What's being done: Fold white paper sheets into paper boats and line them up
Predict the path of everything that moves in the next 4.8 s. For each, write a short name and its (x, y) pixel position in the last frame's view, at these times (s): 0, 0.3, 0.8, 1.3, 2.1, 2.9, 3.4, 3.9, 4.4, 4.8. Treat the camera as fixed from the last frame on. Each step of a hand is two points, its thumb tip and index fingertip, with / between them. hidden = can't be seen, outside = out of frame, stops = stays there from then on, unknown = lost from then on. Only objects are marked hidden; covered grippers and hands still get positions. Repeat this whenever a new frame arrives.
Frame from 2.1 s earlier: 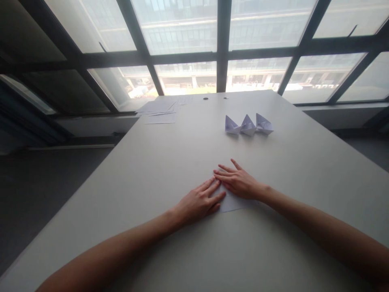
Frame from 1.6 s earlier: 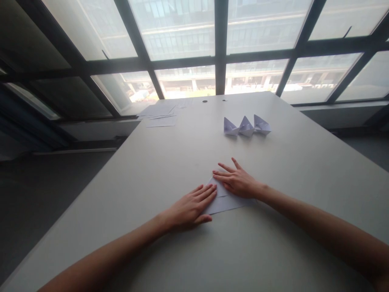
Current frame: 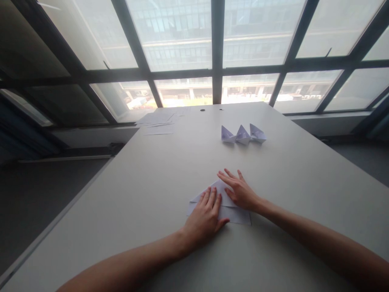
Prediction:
partly folded white paper sheet: (222, 206) (221, 207) (215, 208) (213, 206) (213, 206) (207, 203) (205, 187) (210, 184) (209, 186) (207, 187)
left hand: (229, 221)/(221, 196) (228, 216)/(223, 196) (218, 203)/(219, 199) (215, 199)/(218, 187) (220, 204)/(217, 184) (214, 200)/(216, 189) (212, 202)/(215, 195) (215, 205)/(218, 191) (205, 194)/(209, 185) (204, 206)/(198, 185)
right hand: (228, 187)/(218, 173) (225, 187)/(215, 176) (226, 192)/(216, 180) (224, 193)/(216, 181) (221, 201)/(215, 181) (222, 196)/(219, 187) (218, 207)/(217, 209) (218, 201)/(211, 185) (216, 208)/(208, 188) (216, 209)/(208, 189)

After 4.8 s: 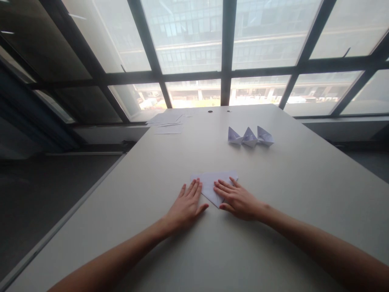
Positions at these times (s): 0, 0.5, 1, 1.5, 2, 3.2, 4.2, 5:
left hand: (208, 205)/(203, 184) (221, 217)/(219, 189) (218, 207)/(213, 185) (227, 218)/(221, 192) (228, 220)/(221, 194) (219, 205)/(220, 196) stops
right hand: (220, 207)/(213, 188) (219, 207)/(212, 187) (219, 207)/(213, 187) (223, 200)/(216, 183) (228, 193)/(225, 173) (222, 175)/(224, 174) stops

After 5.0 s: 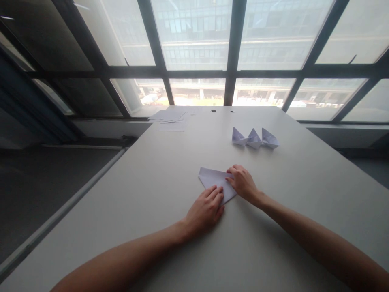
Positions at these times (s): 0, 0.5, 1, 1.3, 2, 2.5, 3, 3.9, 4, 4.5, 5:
left hand: (223, 207)/(226, 196) (223, 207)/(226, 197) (223, 206)/(226, 195) (223, 208)/(227, 196) (217, 194)/(224, 182) (216, 195)/(220, 187) (224, 196)/(224, 183) (222, 197)/(223, 183) (222, 196)/(222, 182) (215, 199)/(210, 181) (219, 193)/(222, 180)
right hand: (228, 177)/(227, 175) (227, 174)/(226, 177) (229, 192)/(221, 184) (229, 196)/(221, 187) (229, 196)/(220, 190) (229, 197)/(224, 198) (232, 195)/(223, 188) (239, 195)/(244, 177) (237, 192)/(245, 174) (218, 202)/(222, 181) (219, 200)/(221, 181)

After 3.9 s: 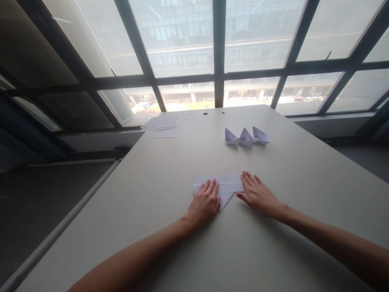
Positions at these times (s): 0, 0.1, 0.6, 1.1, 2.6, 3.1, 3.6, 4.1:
partly folded white paper sheet: (221, 189) (222, 189) (215, 190) (218, 188) (218, 192) (220, 203) (218, 192) (218, 192)
left hand: (219, 198)/(219, 184) (219, 198)/(219, 184) (213, 202)/(206, 184) (215, 195)/(218, 182) (221, 206)/(221, 193) (226, 216)/(225, 199) (221, 210)/(221, 193) (215, 204)/(222, 201)
right hand: (236, 194)/(239, 176) (233, 192)/(239, 173) (216, 204)/(218, 183) (216, 202)/(217, 182) (229, 199)/(226, 203) (229, 197)/(222, 197) (231, 206)/(222, 199) (230, 203)/(224, 200)

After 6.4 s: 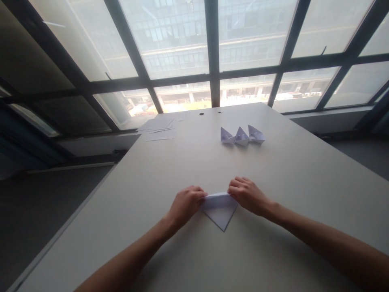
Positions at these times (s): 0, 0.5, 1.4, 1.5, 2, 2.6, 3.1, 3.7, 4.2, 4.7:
partly folded white paper sheet: (219, 208) (223, 213) (222, 216) (222, 216) (223, 216) (222, 216) (222, 215) (219, 199) stops
left hand: (205, 199)/(209, 200) (212, 213)/(223, 206) (218, 220)/(225, 209) (219, 221)/(226, 210) (222, 224)/(225, 211) unknown
right hand: (232, 193)/(232, 198) (233, 202)/(233, 206) (232, 208)/(224, 206) (236, 210)/(224, 207) (236, 225)/(226, 205) (227, 228)/(222, 201) (226, 224)/(220, 199) (217, 212)/(216, 187) (234, 198)/(231, 181) (215, 208)/(214, 186)

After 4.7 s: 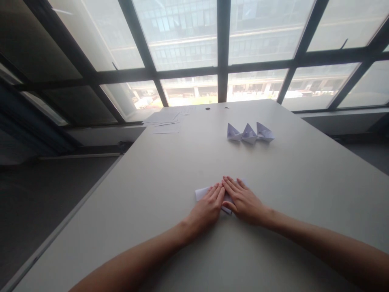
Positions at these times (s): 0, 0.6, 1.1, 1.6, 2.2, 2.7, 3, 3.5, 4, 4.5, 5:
partly folded white paper sheet: (224, 195) (225, 195) (222, 195) (221, 194) (219, 179) (221, 164) (219, 169) (220, 182) (227, 190) (199, 168) (225, 195)
left hand: (220, 202)/(227, 188) (229, 203)/(226, 182) (211, 211)/(201, 189) (215, 188)/(213, 182) (212, 176)/(214, 173) (203, 156)/(202, 156) (200, 151)/(201, 149) (216, 162)/(214, 165) (223, 166)/(218, 172) (195, 146)/(192, 148) (221, 165)/(216, 170)

